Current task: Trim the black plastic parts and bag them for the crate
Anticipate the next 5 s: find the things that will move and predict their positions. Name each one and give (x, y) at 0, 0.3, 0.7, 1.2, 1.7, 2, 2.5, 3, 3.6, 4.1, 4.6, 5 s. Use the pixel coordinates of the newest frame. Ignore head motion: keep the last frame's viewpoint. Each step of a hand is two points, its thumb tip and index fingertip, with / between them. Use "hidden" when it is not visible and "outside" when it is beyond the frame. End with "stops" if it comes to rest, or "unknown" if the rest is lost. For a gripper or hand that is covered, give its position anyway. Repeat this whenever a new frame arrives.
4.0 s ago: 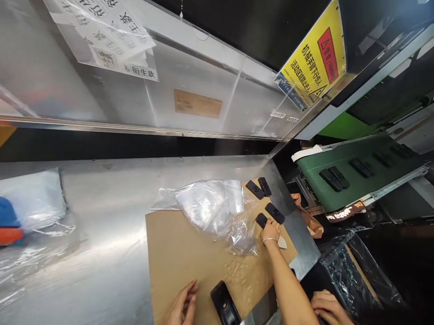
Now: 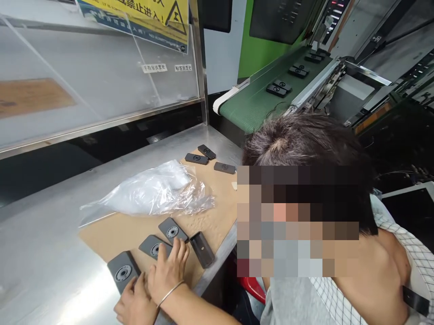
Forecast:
black plastic shell: hidden hidden hidden hidden (252, 219) (252, 219) (252, 219) (228, 234) (198, 255) (169, 264) (169, 260) (167, 263)
left hand: (157, 281)/(145, 271) (176, 282)/(172, 268) (203, 283)/(201, 272) (219, 305)/(223, 297) (225, 311)/(231, 306) (227, 312)/(233, 306) (226, 309)/(230, 300) (232, 259)/(210, 247) (168, 294)/(161, 266) (59, 322)/(86, 268) (75, 304)/(118, 271) (71, 309)/(123, 279)
right hand: (154, 270)/(162, 243) (173, 276)/(173, 260) (214, 296)/(208, 284) (227, 306)/(219, 300) (230, 308)/(222, 304) (231, 309)/(223, 306) (231, 307)/(223, 307) (231, 313)/(221, 308) (212, 270)/(218, 242) (143, 311)/(153, 269) (124, 320)/(135, 282) outside/(132, 297)

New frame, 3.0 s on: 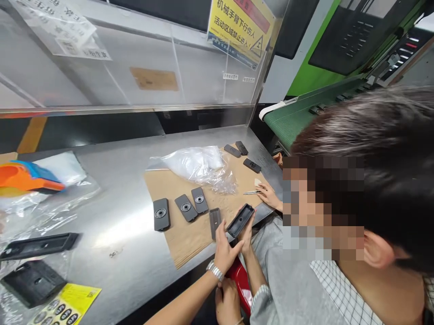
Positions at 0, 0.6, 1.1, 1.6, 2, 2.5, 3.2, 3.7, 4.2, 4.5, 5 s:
black plastic shell: (239, 222) (214, 223) (192, 217) (190, 214) (187, 216) (182, 217) (182, 219) (183, 224) (180, 225) (177, 224) (170, 237)
left hand: (240, 239)/(226, 221) (199, 229)/(199, 210) (151, 207)/(164, 188) (155, 205)/(178, 198) (151, 207)/(179, 205) (151, 207)/(174, 207) (156, 207)/(178, 209) (164, 211)/(176, 215) (163, 211)/(177, 214) (161, 210)/(175, 214) (164, 231)/(171, 229)
right hand: (222, 290)/(216, 282) (231, 230)/(240, 214) (184, 231)/(198, 206) (173, 230)/(187, 208) (170, 240)/(182, 217) (179, 234)/(175, 230) (173, 241)/(164, 237) (165, 249)/(156, 253) (157, 252)/(151, 251) (159, 250)/(154, 252) (209, 214)/(209, 211)

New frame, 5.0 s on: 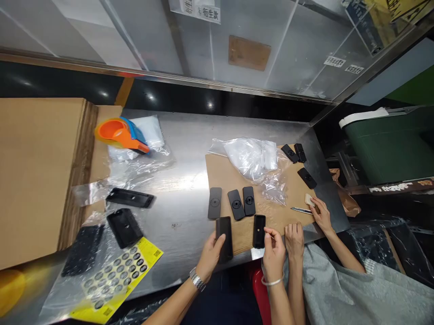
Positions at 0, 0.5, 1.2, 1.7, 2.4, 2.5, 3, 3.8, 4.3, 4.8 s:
black plastic shell: (259, 231) (259, 231) (261, 224) (241, 224) (224, 230) (224, 230) (222, 230) (233, 259) (231, 258) (233, 247)
black plastic shell: (224, 238) (207, 233) (204, 241) stops
small metal trimming knife: (301, 210) (302, 210) (290, 226) (272, 249) (251, 262) (251, 262) (248, 264) (267, 232) (267, 232) (273, 217)
left hand: (224, 235)/(226, 231) (204, 237)/(199, 226) (265, 231)/(257, 221) (227, 212)/(247, 214) (211, 214)/(237, 219) (211, 214)/(237, 219) (212, 215)/(235, 219) (233, 237)/(250, 240) (232, 235)/(252, 247) (238, 237)/(240, 235)
right hand: (270, 237)/(267, 231) (328, 212)/(324, 205) unknown

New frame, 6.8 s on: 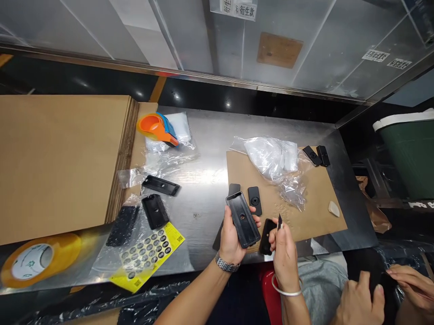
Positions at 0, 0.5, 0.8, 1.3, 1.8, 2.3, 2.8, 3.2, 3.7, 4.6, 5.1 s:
black plastic shell: (243, 219) (235, 221) (234, 221) (230, 221) (227, 222) (226, 223) (229, 221) (233, 219) (236, 219) (230, 211) (224, 214)
small metal trimming knife: (279, 226) (264, 248) (261, 251) (256, 254) (252, 255) (250, 254) (251, 248) (250, 247) (250, 247) (257, 237) (243, 249)
left hand: (229, 206)/(253, 210) (224, 205)/(244, 207) (223, 205)/(243, 207) (218, 205)/(241, 207) (214, 206)/(241, 212) (214, 206)/(237, 210) (225, 202)/(242, 211) (229, 201)/(245, 210) (232, 201)/(246, 210) (220, 198)/(238, 200) (209, 205)/(232, 203)
right hand: (279, 230)/(272, 221) (269, 254)/(265, 260) (265, 257)/(259, 250) (260, 263)/(258, 246) (255, 265)/(251, 248) (254, 263)/(249, 244) (257, 253)/(254, 258) (254, 253)/(257, 261) (255, 247)/(262, 260) (259, 243)/(255, 252) (247, 250)/(250, 264)

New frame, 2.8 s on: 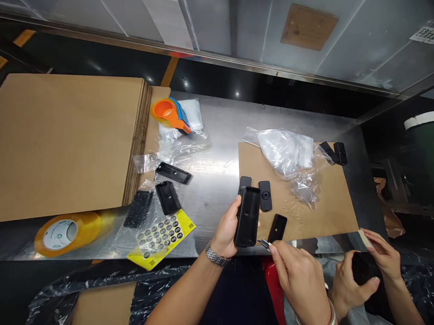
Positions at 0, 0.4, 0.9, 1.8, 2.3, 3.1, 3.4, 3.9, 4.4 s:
black plastic shell: (248, 217) (251, 215) (253, 215) (248, 207) (243, 209) (234, 211) (229, 210) (230, 208) (232, 207)
small metal trimming knife: (268, 246) (266, 244) (267, 244) (274, 235) (259, 245) (253, 244) (250, 243) (256, 239) (255, 239)
left hand: (242, 196)/(259, 206) (246, 195)/(262, 206) (249, 195)/(262, 205) (237, 191)/(256, 195) (227, 198)/(250, 197) (215, 205)/(240, 199) (209, 207)/(228, 192) (209, 205)/(221, 183) (212, 208)/(223, 185)
right hand: (274, 251)/(270, 255) (271, 251)/(272, 258) (273, 245)/(278, 258) (277, 242)/(271, 250) (265, 247)/(266, 261) (261, 248)/(261, 261) (257, 246)/(255, 262) (261, 247)/(261, 258) (261, 245)/(262, 255)

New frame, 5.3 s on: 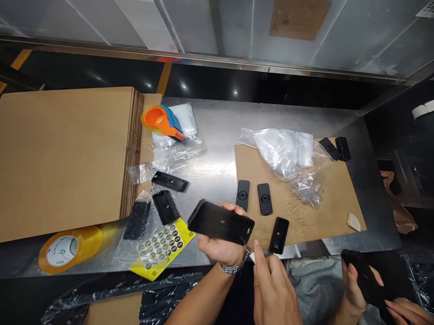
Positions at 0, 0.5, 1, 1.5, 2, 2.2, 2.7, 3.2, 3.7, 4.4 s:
black plastic shell: (221, 223) (220, 228) (257, 217) (296, 222) (303, 225) (302, 224) (291, 221) (285, 222) (281, 219) hidden
small metal trimming knife: (251, 255) (252, 260) (291, 255) (314, 261) (323, 265) (311, 268) (294, 265) (284, 263) (289, 262) (308, 247)
left hand: (199, 227)/(205, 200) (196, 239)/(202, 206) (240, 212)/(257, 204) (283, 213)/(299, 214) (290, 216)/(305, 215) (287, 217)/(303, 214) (278, 218)/(282, 198) (271, 222)/(274, 200) (266, 214)/(279, 203) unknown
right hand: (258, 272)/(252, 242) (257, 278)/(252, 251) (295, 271)/(285, 246) (321, 271)/(307, 260) (327, 280)/(320, 258) (337, 262)/(324, 242) (365, 255)/(337, 235) (359, 255)/(335, 235) (358, 257)/(331, 235) (317, 236)/(309, 230)

